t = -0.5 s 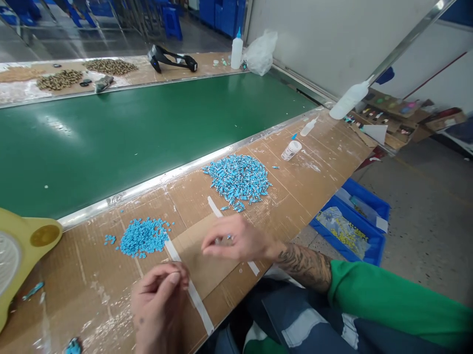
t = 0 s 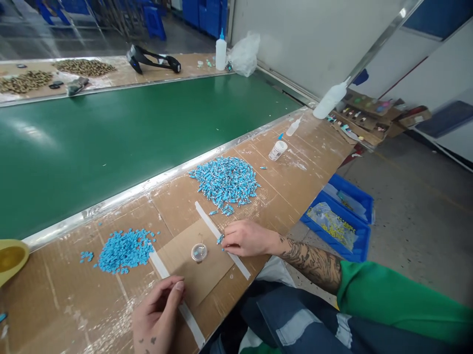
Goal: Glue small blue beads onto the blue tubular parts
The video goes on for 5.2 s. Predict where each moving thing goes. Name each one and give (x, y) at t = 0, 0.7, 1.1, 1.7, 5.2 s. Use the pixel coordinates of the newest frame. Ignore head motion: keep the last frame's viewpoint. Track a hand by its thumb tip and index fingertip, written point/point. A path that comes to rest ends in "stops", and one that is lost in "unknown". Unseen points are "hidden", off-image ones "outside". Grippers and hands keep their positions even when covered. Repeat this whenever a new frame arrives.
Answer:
left hand: (182, 284)/(179, 282) (209, 276)/(210, 281) (210, 277)/(213, 282) (203, 281)/(209, 283) outside/(146, 338)

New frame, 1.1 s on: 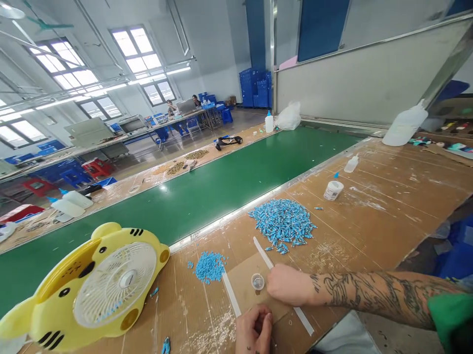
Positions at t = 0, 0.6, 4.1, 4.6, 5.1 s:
blue tubular part: hidden (275, 276) hidden hidden (285, 282)
left hand: (269, 312)/(273, 322) (263, 312)/(268, 318) (220, 350)/(223, 335) outside (288, 296)/(285, 303)
right hand: (279, 290)/(280, 293) (281, 279)/(282, 284) unknown

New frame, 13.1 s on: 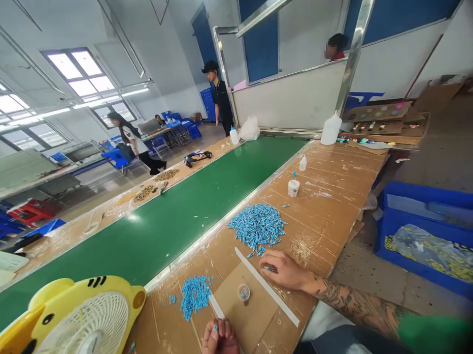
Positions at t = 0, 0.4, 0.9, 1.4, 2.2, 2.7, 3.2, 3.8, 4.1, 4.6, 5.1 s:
blue tubular part: hidden hidden hidden hidden (254, 260) (254, 260) (258, 262) (262, 265) (261, 269) (221, 311) (227, 320)
small blue bead: hidden hidden (222, 312) (225, 310) (224, 310) (225, 312) (224, 312) (223, 315) (221, 311) (224, 323) (229, 331)
thin wooden glue pick: hidden hidden (244, 284) (241, 287) (223, 296) (224, 299) (237, 281) hidden hidden hidden hidden
right hand: (262, 268)/(259, 266) (242, 283)/(239, 272) (240, 282)/(246, 282) (242, 290)/(245, 290) (225, 293)/(230, 296) (224, 300)/(229, 300) (236, 283)/(241, 286) (267, 267)/(268, 266) (268, 267)/(270, 268) (230, 317)/(225, 316) (233, 325)/(227, 325)

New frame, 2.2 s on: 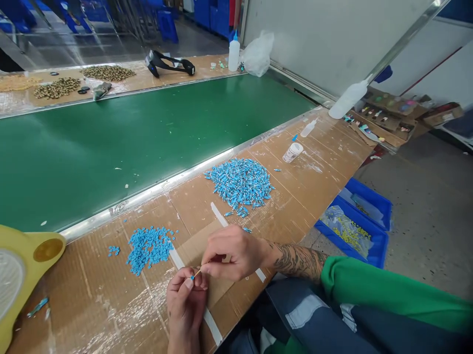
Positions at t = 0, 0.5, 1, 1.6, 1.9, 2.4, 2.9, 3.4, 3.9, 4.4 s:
blue tubular part: (247, 230) (247, 230) (246, 231) (246, 231) (243, 235) (202, 317) (208, 322) (208, 316) (211, 324) hidden
small blue bead: (192, 277) (193, 279) (192, 279) (191, 283) (190, 282) (193, 296) (199, 306) (203, 303) (206, 309) hidden
thin wooden glue pick: (198, 272) (197, 273) (216, 249) hidden hidden hidden hidden hidden hidden hidden
left hand: (191, 280)/(194, 280) (192, 280)/(195, 280) (192, 280)/(194, 282) (193, 284)/(193, 286) (190, 278)/(193, 281) (192, 300)/(194, 297) (200, 309)/(200, 308) (201, 302)/(201, 303) (203, 311)/(204, 310) (203, 316)/(203, 312)
right hand: (202, 272)/(208, 271) (199, 276)/(205, 273) (215, 253)/(219, 254) (246, 231)/(247, 230) (248, 231)/(249, 232) (206, 299)/(198, 296) (209, 308)/(199, 305) (209, 309)/(202, 306) (211, 314)/(205, 310) (209, 324)/(204, 320)

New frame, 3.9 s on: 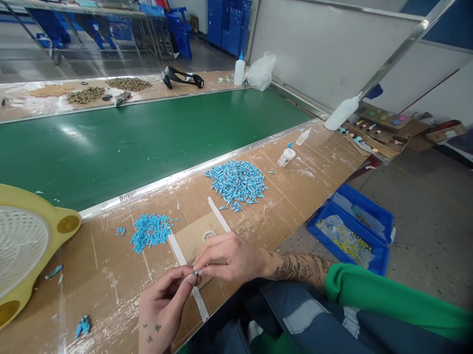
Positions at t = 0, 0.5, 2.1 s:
blue tubular part: (197, 272) hidden (93, 325)
small blue bead: (195, 274) hidden (94, 325)
left hand: (193, 277)/(193, 278) (192, 280)/(192, 279) (90, 337)/(81, 336)
right hand: (198, 274)/(194, 274) (196, 279)/(193, 280) (217, 292)/(209, 291)

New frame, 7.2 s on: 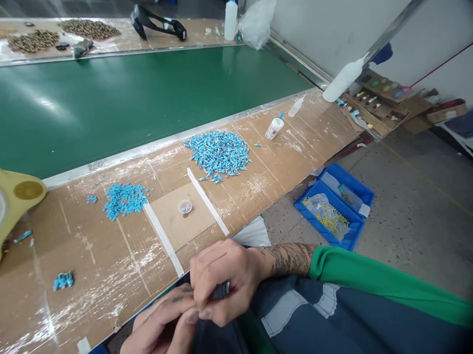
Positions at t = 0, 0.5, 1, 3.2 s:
right hand: (198, 324)/(200, 311) (199, 321)/(194, 307) (192, 304)/(194, 293) (203, 314)/(190, 324)

